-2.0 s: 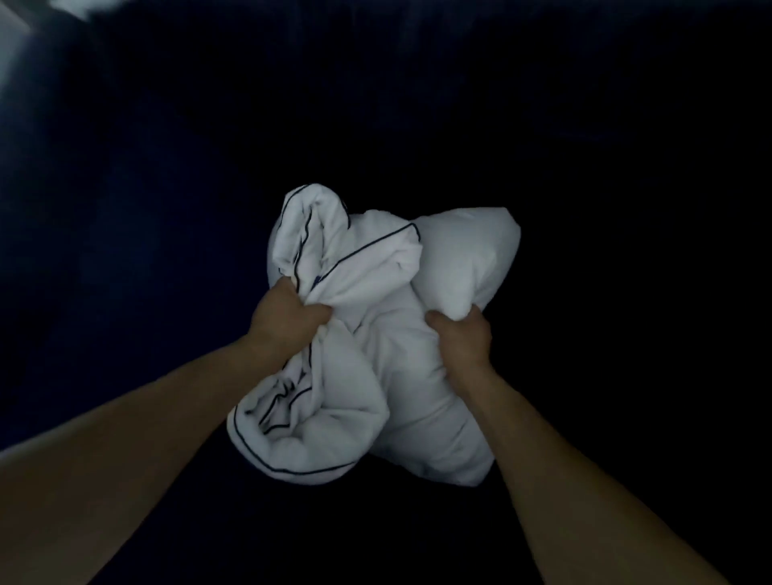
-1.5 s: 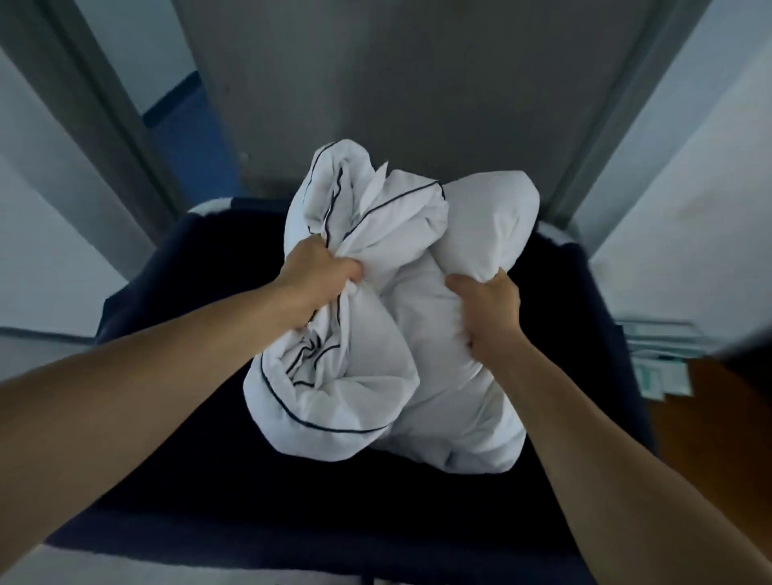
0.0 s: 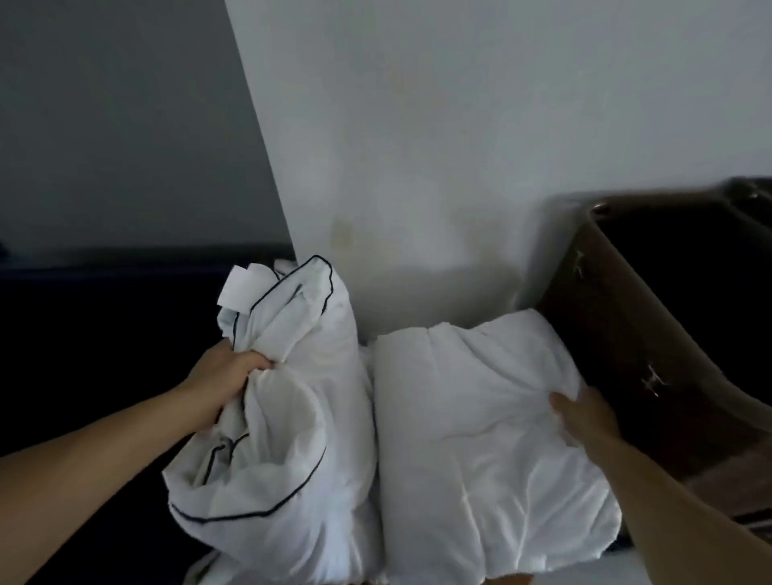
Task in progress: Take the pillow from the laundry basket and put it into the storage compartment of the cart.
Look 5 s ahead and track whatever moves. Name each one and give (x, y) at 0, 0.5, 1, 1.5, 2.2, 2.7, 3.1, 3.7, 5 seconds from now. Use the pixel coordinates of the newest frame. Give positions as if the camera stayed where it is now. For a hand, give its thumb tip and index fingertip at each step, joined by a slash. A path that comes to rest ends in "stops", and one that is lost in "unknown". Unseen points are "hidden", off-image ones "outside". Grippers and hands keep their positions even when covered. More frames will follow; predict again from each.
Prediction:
white pillow with dark piping: (283, 422) (296, 415) (281, 424) (262, 442) (269, 429) (261, 429) (261, 427) (250, 416) (388, 379)
plain white folded pillow: (489, 446) (466, 413) stops
left hand: (275, 365)/(264, 351) (263, 349)/(257, 360) (218, 356)/(222, 369) (185, 381)/(187, 388) (182, 380)/(183, 391) (182, 374)/(147, 385) (160, 462)/(126, 442) (130, 509)/(117, 554) (403, 338)/(391, 322)
right hand: (552, 402)/(570, 400) (399, 454)/(437, 379) (394, 374)/(420, 309) (401, 388)/(410, 359) (319, 331)/(328, 340) (248, 321)/(260, 297) (236, 291)/(255, 282) (214, 282)/(234, 290) (406, 286)/(403, 287)

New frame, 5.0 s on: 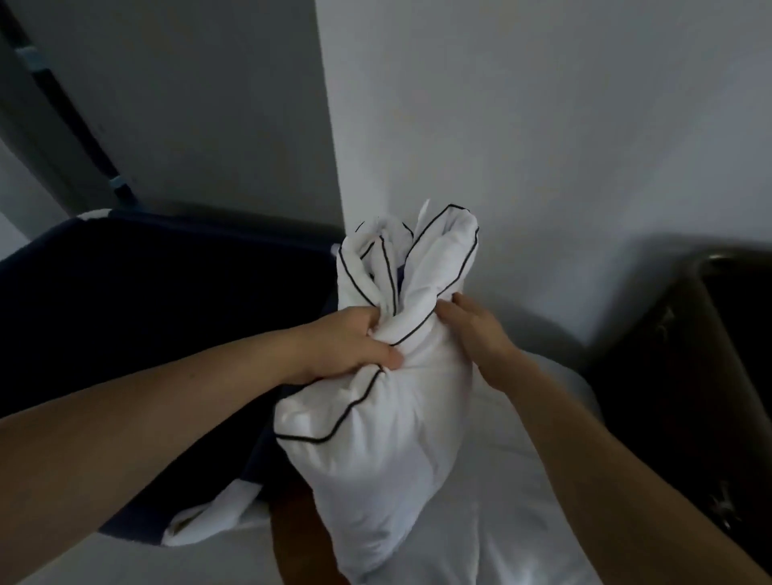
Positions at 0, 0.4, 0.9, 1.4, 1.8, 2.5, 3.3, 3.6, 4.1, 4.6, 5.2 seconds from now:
white pillow with dark piping: (386, 398) (522, 447) (487, 449) (469, 465) (435, 450) (427, 472) (419, 441) (419, 450) (413, 466) (413, 479) (415, 526)
left hand: (404, 362)/(401, 340) (604, 463)/(591, 437) (553, 513)/(555, 493) (406, 390)/(387, 399) (387, 367)/(377, 378) (430, 449)/(441, 390) (429, 474)/(439, 427) (435, 466)/(448, 423) (375, 389)/(338, 375) (375, 394)/(341, 391) (362, 408)/(356, 408)
right hand: (432, 303)/(433, 302) (613, 378)/(603, 384) (538, 440)/(627, 444) (519, 450)/(572, 438) (491, 453)/(514, 453) (484, 421)/(548, 387) (469, 440)/(503, 425) (474, 445)/(547, 447) (481, 465)/(532, 463) (478, 478)/(488, 475) (520, 538)/(542, 517)

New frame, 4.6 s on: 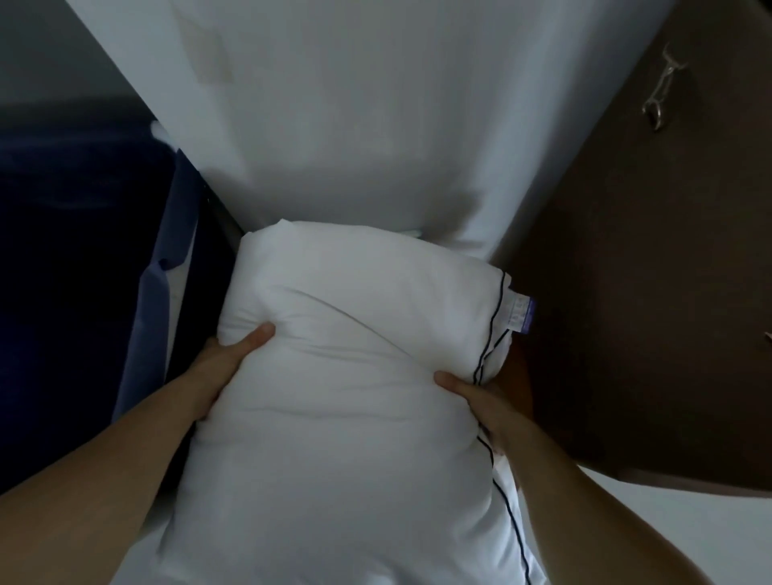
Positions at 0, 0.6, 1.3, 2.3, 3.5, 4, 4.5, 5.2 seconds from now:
white pillow with dark piping: (356, 404) (348, 485) outside outside outside outside outside outside
left hand: (270, 322)/(238, 327) (181, 379)/(206, 367) unknown
right hand: (433, 379)/(445, 366) (496, 462)/(517, 410) outside outside outside unknown

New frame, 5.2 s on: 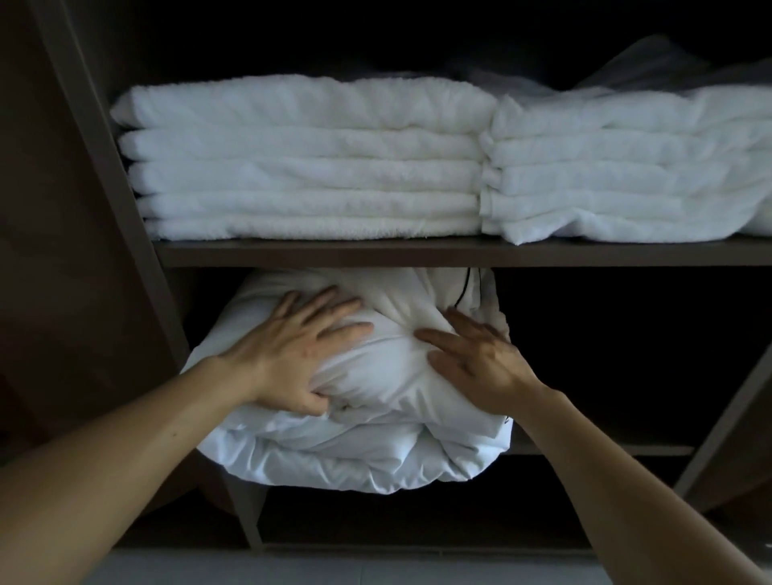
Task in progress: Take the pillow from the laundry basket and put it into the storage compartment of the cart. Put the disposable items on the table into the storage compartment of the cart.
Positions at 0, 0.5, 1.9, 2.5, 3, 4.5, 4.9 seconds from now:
white pillow with dark piping: (368, 350) (352, 344) (236, 252) (236, 252) hidden hidden hidden
plain white folded pillow: (356, 461) (369, 443) outside outside hidden hidden hidden
left hand: (333, 404)/(370, 317) (290, 442)/(329, 345) outside unknown
right hand: (428, 356)/(414, 327) (428, 412)/(420, 320) unknown

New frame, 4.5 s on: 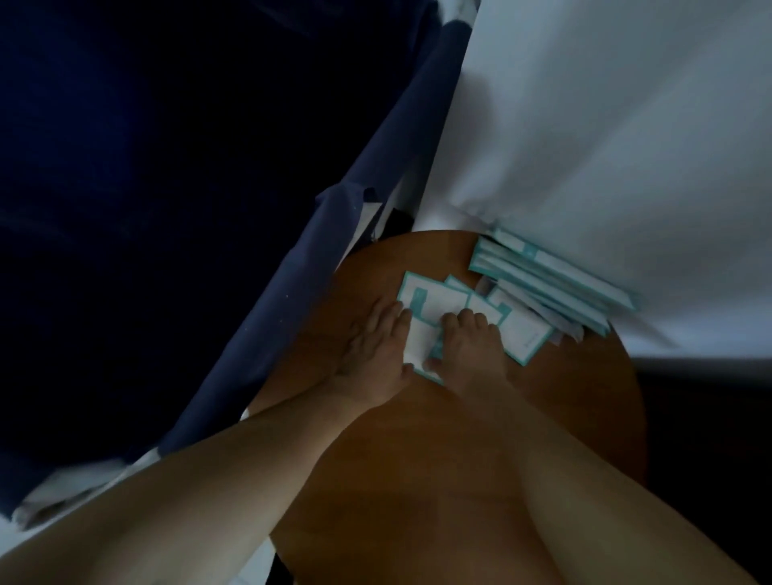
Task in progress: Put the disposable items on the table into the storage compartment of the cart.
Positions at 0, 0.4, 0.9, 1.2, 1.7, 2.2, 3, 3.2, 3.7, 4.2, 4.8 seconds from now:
white and teal sachet: (420, 346) (404, 328) (363, 357) (383, 406) hidden hidden hidden hidden hidden hidden hidden
white and teal sachet: (434, 300) (422, 300) (427, 334) (453, 391) hidden hidden hidden hidden hidden hidden hidden
left hand: (413, 361)/(406, 304) (399, 334)/(397, 330) (359, 358)/(358, 351) (373, 396)/(372, 386) unknown
right hand: (425, 362)/(444, 329) (426, 311)/(421, 291) (428, 338)/(434, 313) (462, 390)/(474, 390) unknown

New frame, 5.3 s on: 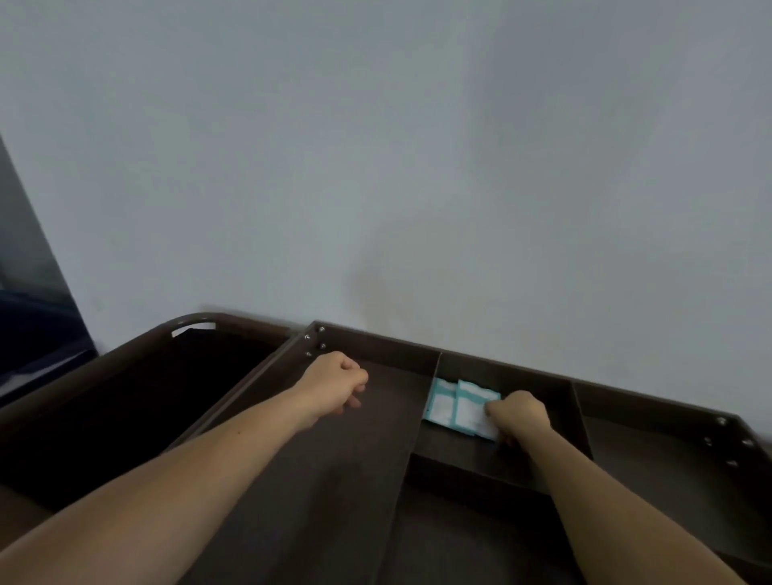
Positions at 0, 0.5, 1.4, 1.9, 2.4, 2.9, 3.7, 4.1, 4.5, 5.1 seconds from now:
white and teal sachet: (478, 410) (457, 410) hidden hidden hidden hidden hidden hidden hidden hidden
white and teal sachet: (98, 459) (98, 459) (98, 459) (98, 459) (98, 459) (95, 457) (76, 461) (63, 462) (43, 454) (7, 354)
white and teal sachet: (132, 442) (132, 442) (132, 442) (132, 442) (132, 442) (132, 442) (125, 445) (113, 460) (90, 468) (27, 387)
left hand: (362, 376)/(363, 378) (217, 381)/(210, 363) outside outside outside/(10, 422) (50, 481)/(54, 484) (72, 466)/(78, 460) (59, 464)/(64, 461) (39, 456)/(43, 452) outside/(13, 358)
right hand: (492, 409)/(500, 422) (290, 374)/(316, 379) outside outside (29, 425)/(60, 424) (89, 465)/(116, 453) (112, 448)/(128, 444) (100, 465)/(121, 456) (84, 464)/(96, 465) outside/(15, 392)

